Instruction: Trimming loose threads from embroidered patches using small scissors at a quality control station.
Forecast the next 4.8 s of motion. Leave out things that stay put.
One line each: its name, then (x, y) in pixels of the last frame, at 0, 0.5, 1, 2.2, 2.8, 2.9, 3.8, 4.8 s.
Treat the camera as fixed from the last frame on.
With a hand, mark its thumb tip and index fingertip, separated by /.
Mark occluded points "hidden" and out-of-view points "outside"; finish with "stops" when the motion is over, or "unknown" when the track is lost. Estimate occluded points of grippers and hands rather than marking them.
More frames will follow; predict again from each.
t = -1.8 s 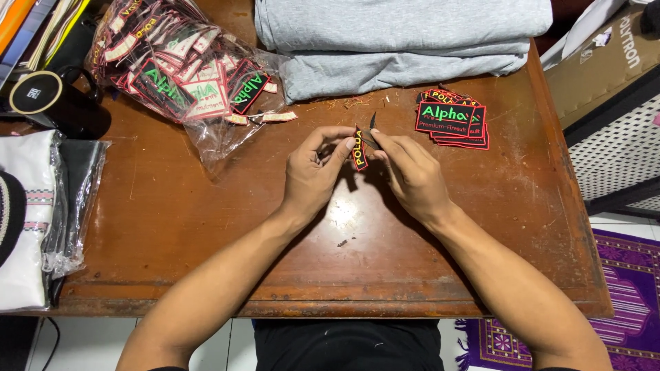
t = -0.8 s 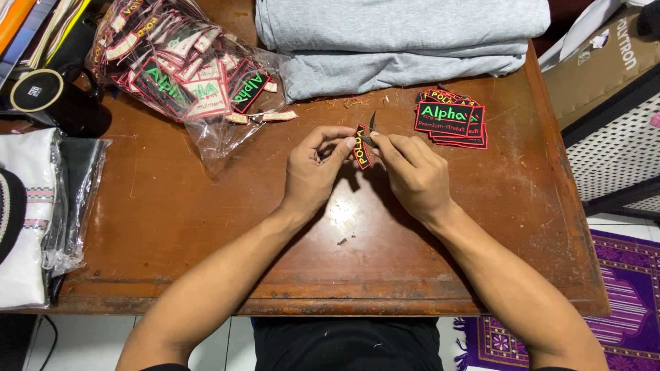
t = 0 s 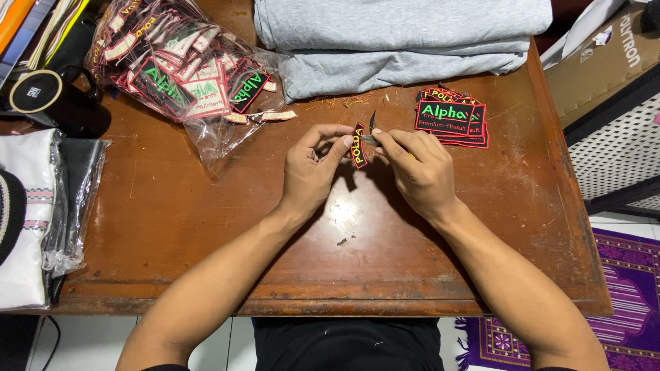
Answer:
black POLDA patch with yellow letters and red border: (358, 147) (357, 147) (358, 147) (358, 147) (356, 146) (356, 146) (357, 147) (366, 164)
yellow-handled thread snips: (375, 142) (373, 144) (374, 144) (391, 132) (375, 145) (375, 145) (376, 146) (395, 156)
left hand: (349, 136)/(349, 125) (350, 136)/(350, 125) (350, 136)/(348, 125) (349, 138)/(349, 126) (349, 136)/(349, 124) (349, 137)/(349, 125) (350, 137)/(349, 125) (362, 152)/(359, 138)
right hand: (378, 148)/(375, 136) (378, 149)/(374, 140) (378, 149)/(374, 139) (391, 134)/(387, 121) (376, 152)/(372, 136) (377, 152)/(373, 137) (379, 152)/(374, 137) (371, 159)/(376, 130)

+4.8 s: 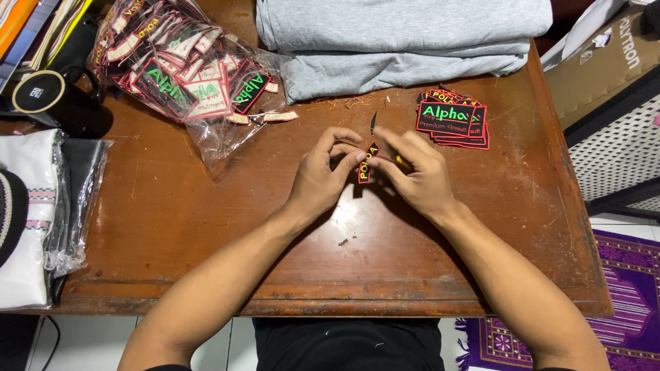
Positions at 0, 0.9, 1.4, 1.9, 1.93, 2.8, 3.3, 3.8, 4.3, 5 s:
black POLDA patch with yellow letters and red border: (367, 164) (371, 156) (370, 155) (370, 149) (370, 148) (361, 141) stops
yellow-handled thread snips: (396, 157) (406, 160) (406, 160) (409, 157) (409, 157) (392, 155) (389, 156) (386, 157) (380, 152) (382, 151)
left hand: (363, 152)/(360, 138) (368, 163)/(374, 153) (368, 163)/(371, 160) (359, 155)/(367, 147) (360, 155)/(367, 148) (354, 146)/(361, 136) (353, 146)/(360, 136) (358, 150)/(362, 144) (359, 151)/(363, 149) (359, 150)/(363, 150)
right hand: (371, 160)/(376, 130) (378, 146)/(376, 144) (380, 147)/(378, 145) (386, 145)/(383, 143) (386, 144)/(383, 143) (374, 150)/(374, 126) (373, 153)/(373, 129) (374, 154)/(372, 130) (375, 153)/(369, 133) (378, 154)/(367, 138)

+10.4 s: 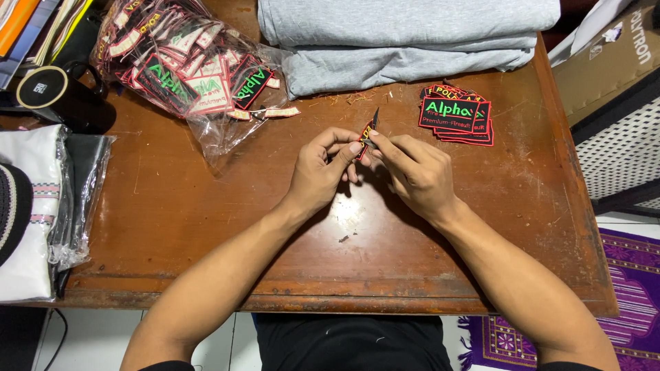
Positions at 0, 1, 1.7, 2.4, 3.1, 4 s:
right hand: (376, 153)/(370, 137) (380, 147)/(380, 126) (376, 152)/(374, 131) (375, 155)/(370, 135) stops

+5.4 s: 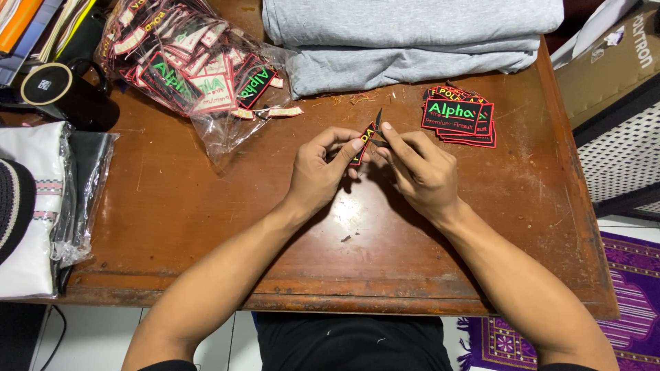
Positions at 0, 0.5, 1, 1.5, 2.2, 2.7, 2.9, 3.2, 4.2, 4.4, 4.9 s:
black POLDA patch with yellow letters and red border: (362, 144) (366, 146) (360, 140) (360, 140) (360, 148) (360, 152) (360, 153) (361, 154) (375, 151) (378, 152) (379, 155)
yellow-handled thread snips: (382, 142) (390, 137) (378, 146) (380, 144) (392, 145) (391, 148) (392, 149) (394, 149) (403, 148) stops
left hand: (362, 141)/(366, 138) (364, 144)/(370, 140) (354, 139)/(363, 131) (353, 139)/(361, 131) (355, 141)/(363, 135) (358, 141)/(365, 134) (360, 142)/(366, 138) (357, 142)/(363, 132) (366, 145)/(371, 140) (375, 158)/(377, 153) (377, 163)/(382, 142)
right hand: (383, 148)/(382, 127) (388, 143)/(390, 121) (378, 151)/(376, 131) (381, 148)/(380, 128) (388, 143)/(374, 129) (384, 151)/(375, 135) (379, 154)/(372, 137) (382, 154)/(375, 139) (384, 151)/(389, 157) stops

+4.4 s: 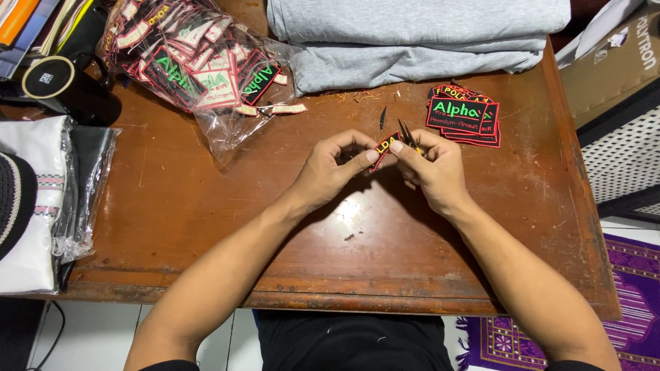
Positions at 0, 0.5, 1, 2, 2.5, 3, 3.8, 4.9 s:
black POLDA patch with yellow letters and red border: (383, 149) (384, 152) (375, 152) (363, 132) (357, 119) (354, 113) (361, 123) (357, 140)
yellow-handled thread snips: (412, 143) (411, 142) (403, 145) (408, 145) (412, 143) (421, 129) (396, 123) (391, 138)
left hand: (380, 155)/(382, 151) (382, 160)/(388, 140) (373, 152)/(374, 142) (368, 135)/(362, 122) (362, 123)/(361, 115) (357, 111)/(357, 105) (360, 118)/(364, 110) (356, 133)/(358, 131)
right hand: (394, 144)/(396, 153) (393, 146)/(395, 158) (383, 150)/(388, 163) (382, 145)/(383, 148) (387, 147)/(388, 152) (397, 129)/(394, 127) (395, 130)/(394, 106) (388, 147)/(385, 122)

